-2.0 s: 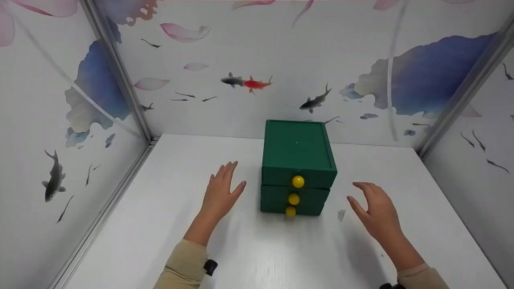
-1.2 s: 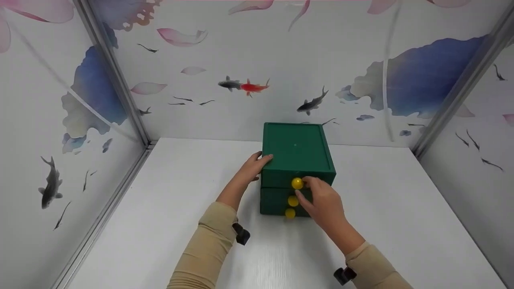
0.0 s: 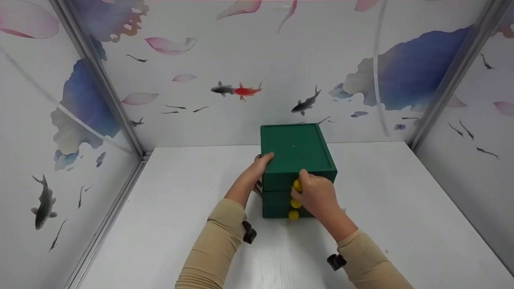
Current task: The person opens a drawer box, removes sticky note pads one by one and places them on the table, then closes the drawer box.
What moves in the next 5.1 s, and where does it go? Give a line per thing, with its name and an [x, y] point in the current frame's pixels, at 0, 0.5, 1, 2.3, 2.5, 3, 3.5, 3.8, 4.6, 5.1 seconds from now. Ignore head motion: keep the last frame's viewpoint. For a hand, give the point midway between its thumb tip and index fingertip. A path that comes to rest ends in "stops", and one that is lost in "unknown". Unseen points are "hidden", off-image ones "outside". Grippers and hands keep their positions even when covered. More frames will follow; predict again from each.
green drawer with yellow knob: [299, 181] [299, 181] [300, 187] [300, 190] [300, 193] [302, 199] [305, 201] [308, 205] [312, 217] [313, 222]
right hand: [302, 185] [301, 185] [301, 189] [302, 193] [301, 196] [303, 205] [305, 207] [312, 209] [314, 222] [315, 228]

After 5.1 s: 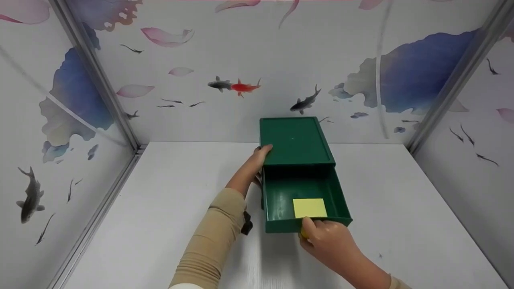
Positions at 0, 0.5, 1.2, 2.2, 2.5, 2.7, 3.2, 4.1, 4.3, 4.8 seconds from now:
yellow sticky note pad: [309, 208] [309, 208] [309, 208] [309, 209] [309, 209] [310, 208] [314, 209] [321, 194] [330, 189] [355, 178]
right hand: [308, 232] [312, 239] [313, 203] [309, 201] [309, 202] [312, 204] [324, 209] [328, 183] [337, 179] [363, 171]

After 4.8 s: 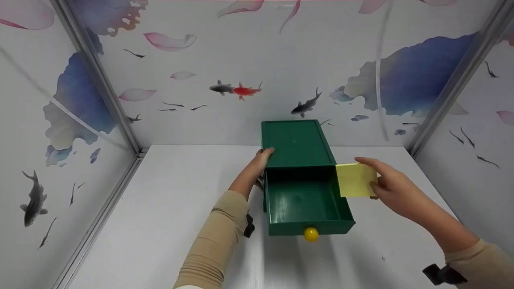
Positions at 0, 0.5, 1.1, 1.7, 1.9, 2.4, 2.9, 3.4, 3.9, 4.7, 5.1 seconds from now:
yellow sticky note pad: [357, 180] [369, 175] [364, 180] [361, 182] [360, 183] [358, 189] [357, 195] stops
right hand: [365, 173] [381, 178] [374, 180] [373, 178] [373, 179] [372, 187] [372, 192] [376, 198] [376, 196] [363, 202] [359, 208]

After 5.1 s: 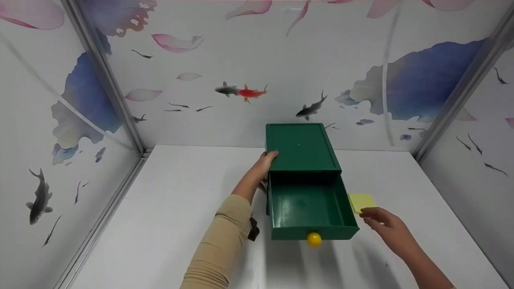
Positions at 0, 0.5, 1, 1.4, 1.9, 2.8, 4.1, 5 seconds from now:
green drawer with yellow knob: [314, 233] [314, 233] [314, 233] [313, 232] [308, 220] [306, 200] [303, 184] [303, 180]
right hand: [364, 213] [357, 224] [354, 230] [355, 234] [349, 224] [346, 205] [338, 191] [337, 185]

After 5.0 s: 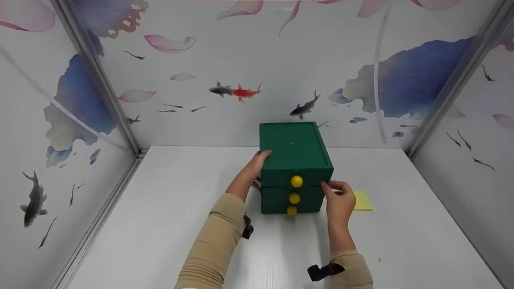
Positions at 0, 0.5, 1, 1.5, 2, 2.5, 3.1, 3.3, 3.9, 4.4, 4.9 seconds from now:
green drawer with yellow knob: [294, 195] [294, 195] [294, 195] [294, 195] [295, 195] [294, 196] [295, 201] [296, 204] [297, 210] [298, 216] [301, 220]
right hand: [330, 183] [327, 184] [321, 187] [303, 196] [298, 198] [298, 200] [298, 208] [299, 211] [301, 218] [301, 224] [304, 228]

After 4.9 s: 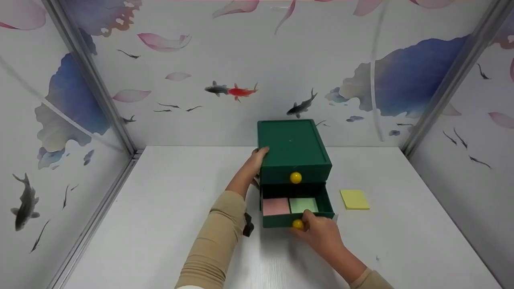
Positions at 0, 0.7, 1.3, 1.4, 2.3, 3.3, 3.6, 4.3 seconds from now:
green drawer with yellow knob: [298, 220] [299, 229] [299, 234] [299, 235] [299, 240] stops
light green sticky note pad: [304, 206] [304, 206] [304, 206] [304, 206] [304, 206] [304, 206] [304, 206] [299, 223]
right hand: [302, 227] [302, 236] [302, 241] [302, 243] [304, 246] [305, 217] [304, 219] [306, 215]

